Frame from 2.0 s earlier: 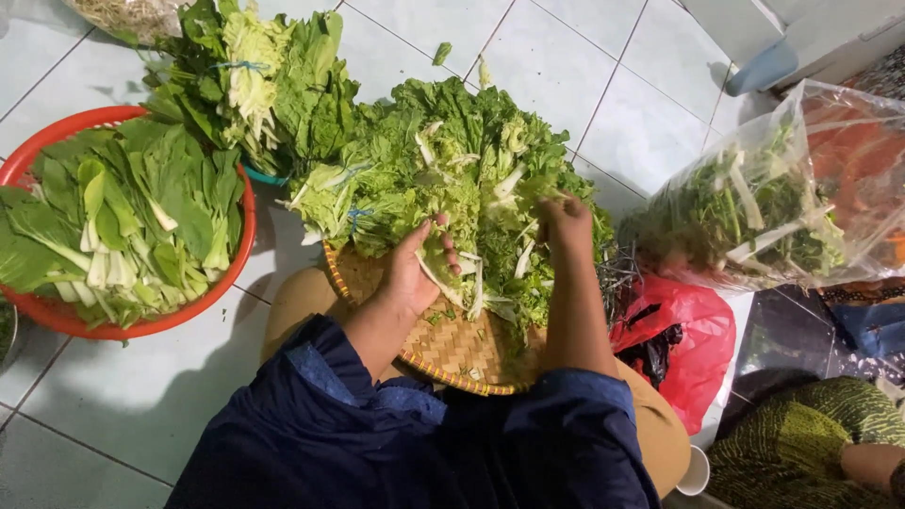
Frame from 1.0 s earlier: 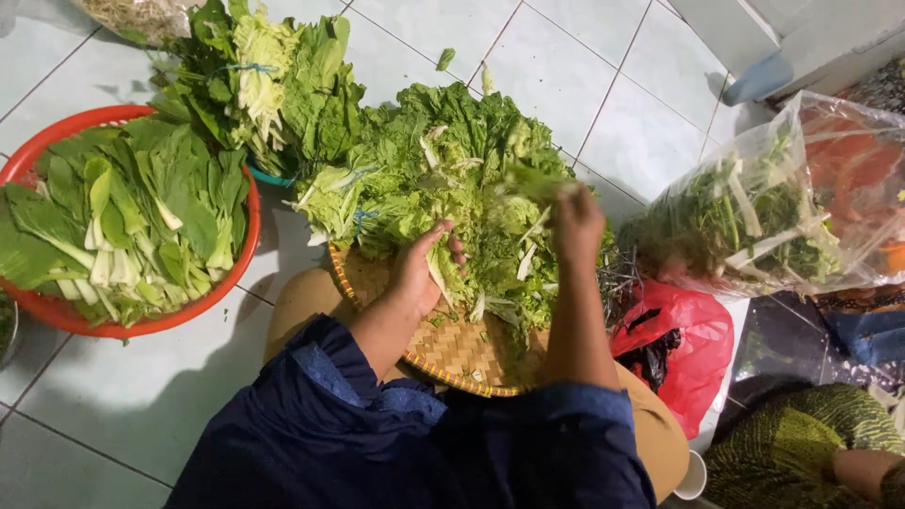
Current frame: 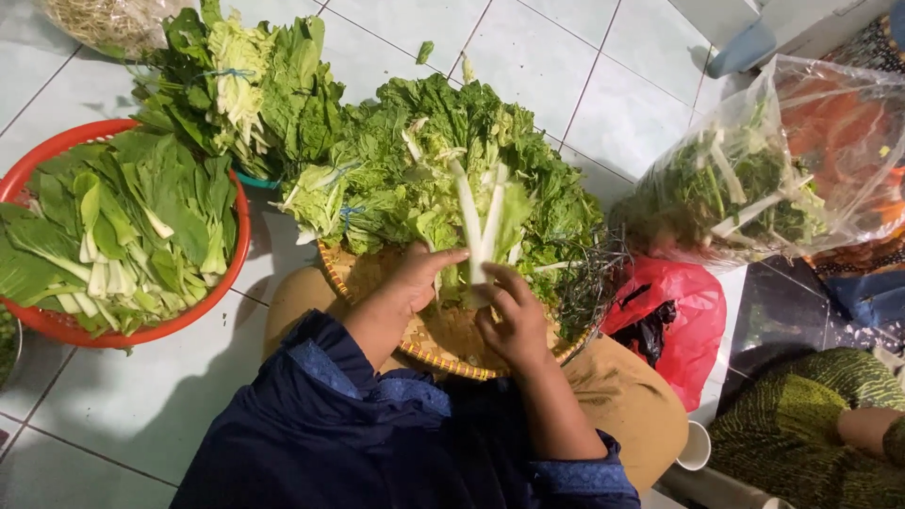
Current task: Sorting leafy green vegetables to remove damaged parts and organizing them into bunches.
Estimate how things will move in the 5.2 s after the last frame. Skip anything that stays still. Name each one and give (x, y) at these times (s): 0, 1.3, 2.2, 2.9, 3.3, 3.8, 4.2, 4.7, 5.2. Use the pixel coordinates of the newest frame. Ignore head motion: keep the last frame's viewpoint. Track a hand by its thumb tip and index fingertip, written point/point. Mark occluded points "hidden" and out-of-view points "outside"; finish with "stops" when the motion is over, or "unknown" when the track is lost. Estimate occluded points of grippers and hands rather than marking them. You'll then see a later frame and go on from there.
long cabbage leaves with white stalks: (481, 226) (494, 252) (522, 243) (450, 237) (448, 233) (439, 239) stops
left hand: (467, 255)/(446, 252) (471, 261)/(452, 252) (467, 244)/(464, 230) (461, 243)/(456, 228) (458, 242)/(449, 225) (444, 247)/(439, 229) stops
right hand: (484, 300)/(476, 288) (489, 284)/(498, 274) (505, 282)/(523, 261) (471, 285)/(480, 271) (489, 280)/(491, 278) (718, 368)/(718, 361) (643, 351)/(641, 337) (668, 352)/(681, 354) (664, 351)/(678, 356)

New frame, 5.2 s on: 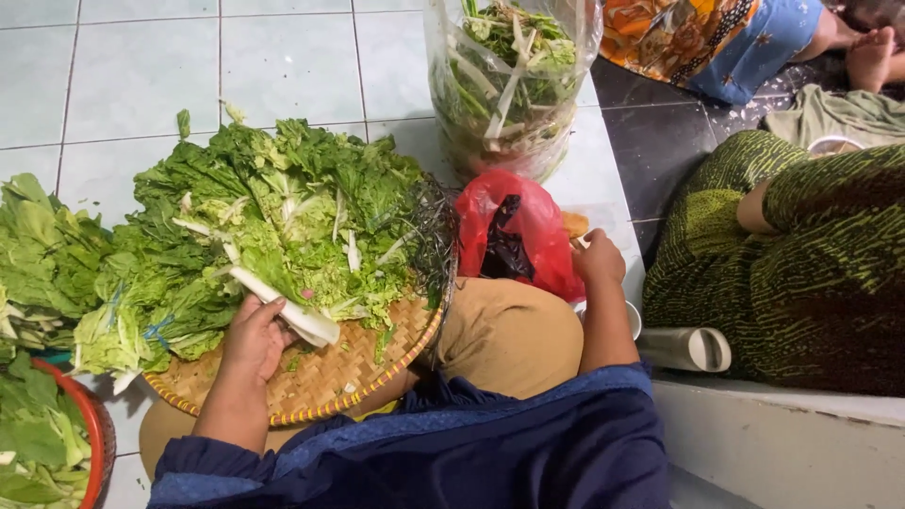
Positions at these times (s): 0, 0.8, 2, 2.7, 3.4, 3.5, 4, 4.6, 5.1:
long cabbage leaves with white stalks: (279, 296) (297, 275) (288, 257) (264, 262) (301, 268) (303, 268) (310, 279) (325, 285) (330, 288)
small paring knife: (580, 243) (381, 248) (309, 301) (301, 305) hidden hidden hidden hidden hidden
left hand: (280, 298)/(276, 286) (284, 265)/(284, 255) (299, 263)/(294, 255) (268, 256)/(263, 258) (305, 266)/(303, 263) (302, 266)/(303, 263) (292, 256)/(301, 260) (293, 258)/(301, 265) (272, 255)/(296, 259)
right hand: (571, 249)/(588, 244) (410, 244)/(394, 236) (334, 292)/(361, 307) (343, 301)/(321, 290) (341, 292)/(325, 276) (344, 293)/(330, 272) (339, 304)/(324, 284) (345, 299)/(334, 273) (352, 282)/(348, 252)

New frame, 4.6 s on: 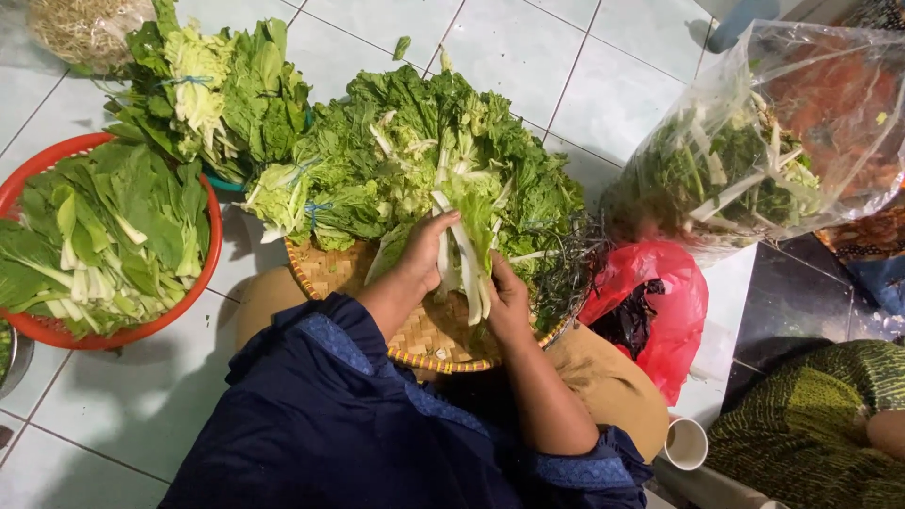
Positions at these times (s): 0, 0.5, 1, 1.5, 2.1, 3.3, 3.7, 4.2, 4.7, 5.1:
long cabbage leaves with white stalks: (467, 252) (477, 258) (480, 238) (475, 212) stops
cabbage leaf with a curved white stalk: hidden hidden hidden hidden (433, 249) (458, 256) (456, 257) (466, 272) (473, 275) (474, 278)
left hand: (456, 214)/(453, 222) (457, 205)/(465, 218) (493, 260)/(482, 246) (465, 214)/(458, 222) (423, 199)/(439, 194) (448, 214)/(443, 208) (432, 201)/(438, 215) (441, 222)/(449, 231) (455, 214)/(461, 217) (455, 232)/(460, 210)
right hand: (479, 274)/(481, 246) (494, 263)/(503, 236) (514, 248)/(518, 220) (551, 229)/(560, 210) (459, 291)/(447, 264) (478, 270)/(480, 250) (470, 272)/(473, 250) (465, 276)/(466, 250) (458, 271)/(461, 246) (461, 266)/(466, 245)

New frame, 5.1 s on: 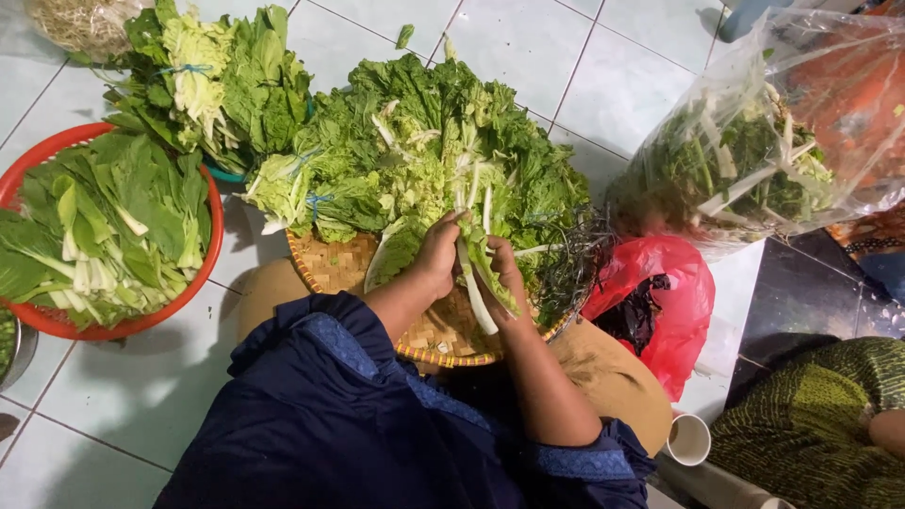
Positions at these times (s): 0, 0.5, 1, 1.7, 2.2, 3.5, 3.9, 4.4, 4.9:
long cabbage leaves with white stalks: (481, 199) (481, 199) (481, 199) (491, 196) (466, 211) (757, 117) stops
small paring knife: hidden hidden (548, 239) hidden hidden hidden hidden (501, 220) hidden
cabbage leaf with a curved white stalk: (478, 274) (492, 235) (499, 215) (498, 192) (469, 216) hidden hidden hidden hidden
short frilly pale cabbage leaf: hidden hidden hidden hidden hidden hidden hidden (471, 252) (491, 262)
left hand: (459, 228)/(464, 207) (491, 263)/(475, 231) (463, 249)/(465, 268) (459, 221)/(471, 185) (485, 263)/(500, 246) (465, 290)/(473, 302) (465, 292)/(472, 301) (442, 245)/(444, 234) (466, 289)/(467, 281)
right hand: (465, 263)/(470, 242) (505, 254)/(507, 231) (535, 239)/(543, 222) (524, 250)/(559, 217) (476, 277)/(480, 261) (499, 232)/(498, 216) (475, 193)/(481, 178) (505, 248)/(499, 225) (511, 243)/(504, 222)

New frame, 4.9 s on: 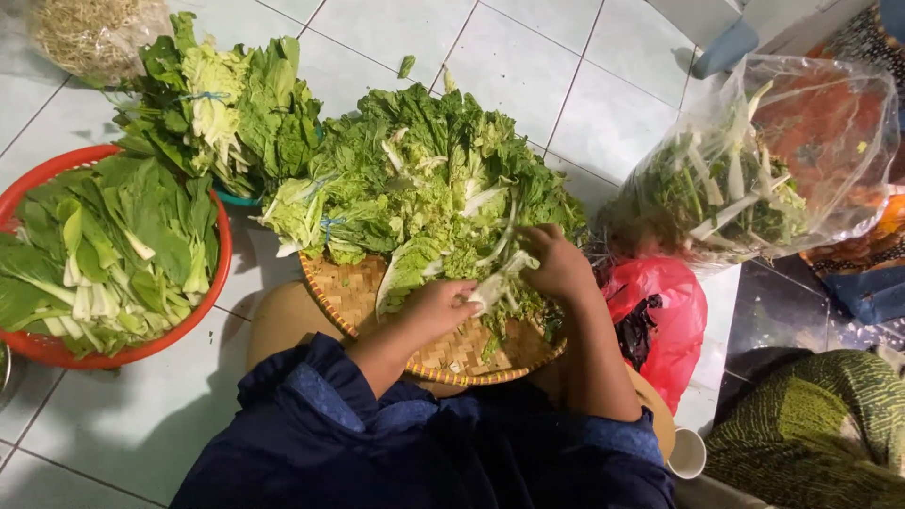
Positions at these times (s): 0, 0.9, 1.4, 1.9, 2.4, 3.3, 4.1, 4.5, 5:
short frilly pale cabbage leaf: (502, 280) (507, 280) (515, 280) (524, 280) (533, 280) (533, 280) hidden hidden hidden
cabbage leaf with a broad ribbed stalk: (482, 201) (472, 212) (501, 282) (474, 257) (457, 260) (493, 285) (475, 270) (532, 238) hidden
left hand: (474, 306)/(473, 298) (480, 311)/(480, 303) (482, 297)/(468, 284) (463, 282)/(460, 277) (444, 253)/(449, 249) (478, 288)/(488, 277) (469, 278)/(467, 258) (467, 269)/(469, 264) (473, 280)/(476, 276)
right hand: (519, 262)/(513, 241) (485, 217)/(493, 194) (513, 297)/(509, 280) (510, 300)/(513, 270) (482, 313)/(470, 285) (497, 303)/(503, 267) (528, 277)/(527, 271) (530, 272)/(521, 281) (656, 207)/(643, 208)

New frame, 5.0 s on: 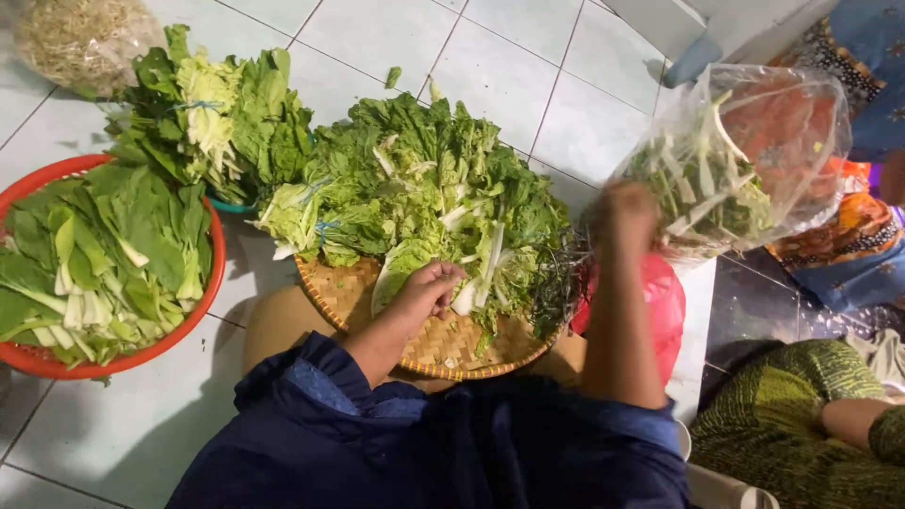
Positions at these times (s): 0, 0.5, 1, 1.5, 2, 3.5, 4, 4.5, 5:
small light green cabbage leaf: (454, 216) (456, 197) (493, 214) (486, 298) (437, 266) (463, 255) (480, 270) (448, 279) hidden
left hand: (458, 276)/(461, 272) (460, 282)/(461, 277) (453, 280)/(458, 276) (484, 318)/(470, 292) (443, 273)/(437, 254) (452, 280)/(453, 256) (458, 301)/(471, 269) (446, 279)/(447, 259) (460, 286)/(457, 274)
right hand: (629, 199)/(616, 200) (452, 220)/(459, 215) (518, 228)/(522, 214) (487, 306)/(480, 282) (492, 289)/(496, 268) (465, 300)/(464, 275) (480, 276)/(486, 276) (507, 298)/(507, 279) (592, 226)/(590, 236)

